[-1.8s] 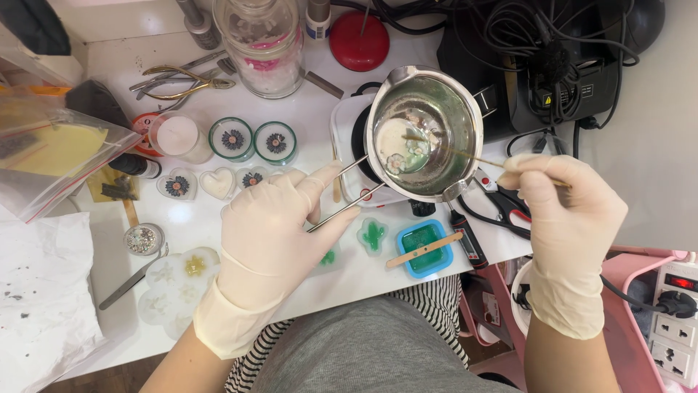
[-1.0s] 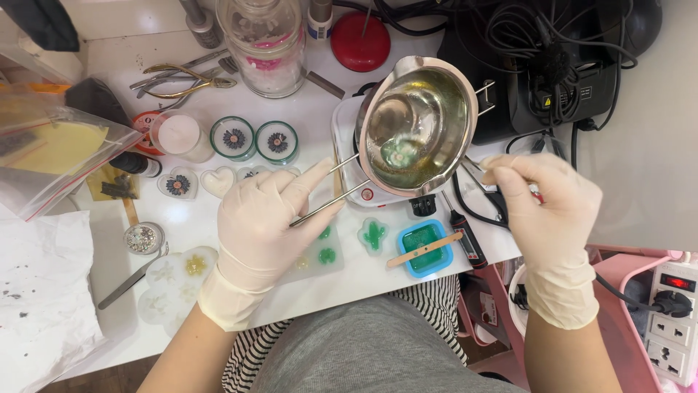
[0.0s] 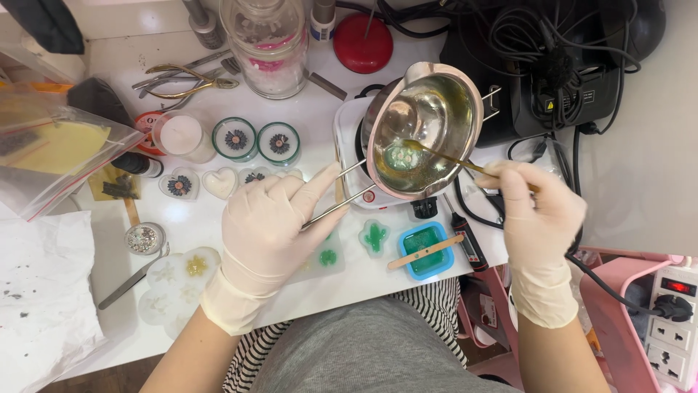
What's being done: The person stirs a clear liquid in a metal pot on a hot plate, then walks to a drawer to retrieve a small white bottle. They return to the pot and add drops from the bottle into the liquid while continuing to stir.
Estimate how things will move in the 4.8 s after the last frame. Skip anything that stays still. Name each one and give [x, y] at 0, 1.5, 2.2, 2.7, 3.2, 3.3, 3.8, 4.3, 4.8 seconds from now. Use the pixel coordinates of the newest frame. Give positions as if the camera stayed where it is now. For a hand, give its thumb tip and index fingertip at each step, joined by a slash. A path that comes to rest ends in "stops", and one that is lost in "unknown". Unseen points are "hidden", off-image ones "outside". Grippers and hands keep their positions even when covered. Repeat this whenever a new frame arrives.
long gold spoon: [469, 165] [469, 170] [471, 166] [487, 164] [475, 162] [477, 159] [475, 163] [468, 163] [466, 164]
right hand: [508, 170]/[497, 170] [499, 180]/[497, 187] [501, 175]/[496, 179] [530, 169]/[516, 171] [527, 156]/[512, 158] [524, 156]/[509, 160] [519, 166]/[507, 167] [510, 170]/[498, 168] [502, 172]/[493, 175]

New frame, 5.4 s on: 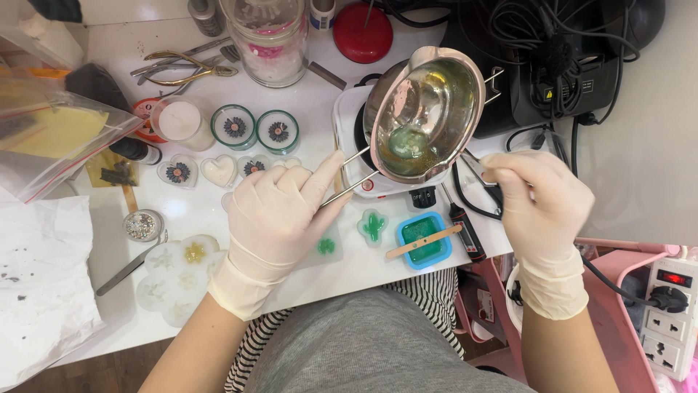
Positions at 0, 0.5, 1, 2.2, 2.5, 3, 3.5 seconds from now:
steel melting pot with wire handle: [424, 116] [416, 104] [418, 115] stops
long gold spoon: [469, 154] [476, 153] [456, 139] [439, 136] stops
left hand: [339, 196]/[336, 150] [344, 189]/[332, 147] [347, 200]/[332, 158] [271, 187]/[277, 170] [272, 189]/[276, 171] [264, 188]/[272, 172] [248, 193]/[259, 181]
right hand: [499, 162]/[494, 165] [516, 152]/[502, 157] [496, 157]/[500, 123] [421, 211]/[441, 204] [411, 212]/[444, 206] [422, 208]/[448, 198] [419, 212]/[445, 204]

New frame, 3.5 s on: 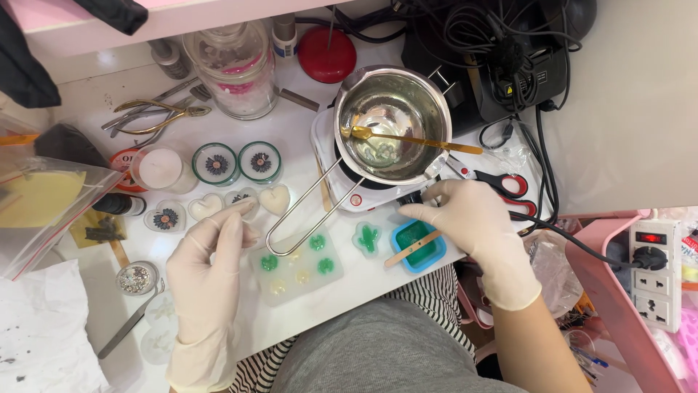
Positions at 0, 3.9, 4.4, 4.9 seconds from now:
packet of colorful mini paint pots: hidden [519, 264] outside outside
right hand: [406, 213]/[429, 201] [584, 230]/[578, 229] outside outside

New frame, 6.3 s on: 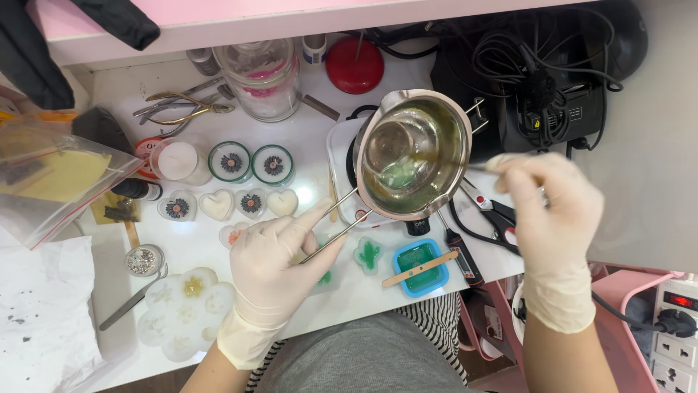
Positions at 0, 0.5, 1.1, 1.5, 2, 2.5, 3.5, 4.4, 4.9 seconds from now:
long gold spoon: [469, 167] [466, 189] [456, 188] [449, 194] [447, 198] [444, 196] [442, 195] [446, 194] [442, 199]
right hand: [512, 173]/[502, 178] [511, 200]/[504, 194] [503, 200]/[496, 200] [491, 201]/[485, 201] [490, 203]/[483, 203] [487, 202]/[480, 201] [482, 203]/[477, 200] [488, 202]/[480, 203] [487, 206]/[480, 203]

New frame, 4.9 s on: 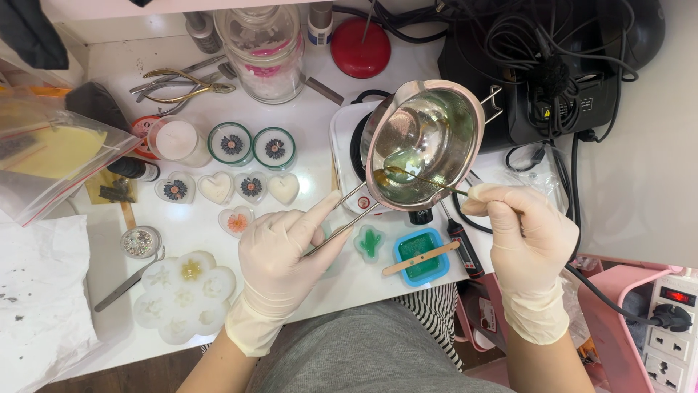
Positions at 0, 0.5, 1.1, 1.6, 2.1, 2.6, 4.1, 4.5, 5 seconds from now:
steel melting pot with wire handle: [423, 145] [424, 144] [417, 135] [416, 135] [410, 139] [410, 139] hidden hidden hidden
long gold spoon: [447, 188] [482, 181] [472, 183] [477, 145] [441, 154] [441, 154] hidden hidden hidden
left hand: [344, 231]/[337, 194] [345, 231]/[338, 195] [345, 225]/[335, 187] [335, 219]/[327, 173] [305, 227]/[288, 177] [180, 277]/[185, 240] unknown
right hand: [492, 197]/[486, 193] [523, 190]/[511, 190] [521, 187]/[508, 186] [520, 136]/[504, 135] [495, 158]/[501, 122] [520, 230]/[526, 226] unknown

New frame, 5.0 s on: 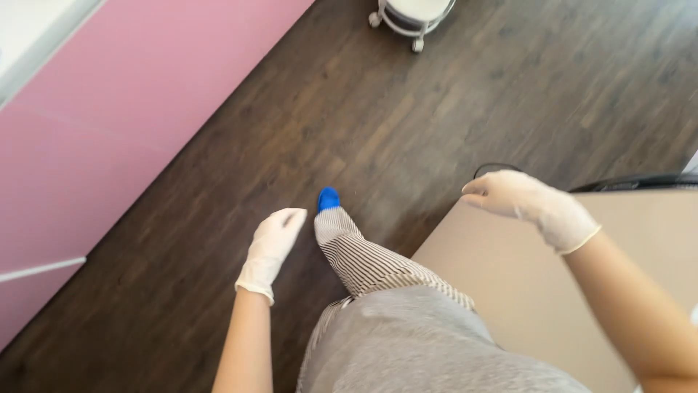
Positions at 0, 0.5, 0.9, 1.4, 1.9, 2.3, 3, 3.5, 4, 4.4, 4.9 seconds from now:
left hand: [301, 218]/[299, 216] [221, 185]/[228, 200] outside outside outside outside outside outside outside outside outside
right hand: [466, 201]/[468, 194] [454, 77]/[460, 61] [543, 43]/[574, 33] [643, 88]/[665, 101] outside outside outside outside outside outside outside

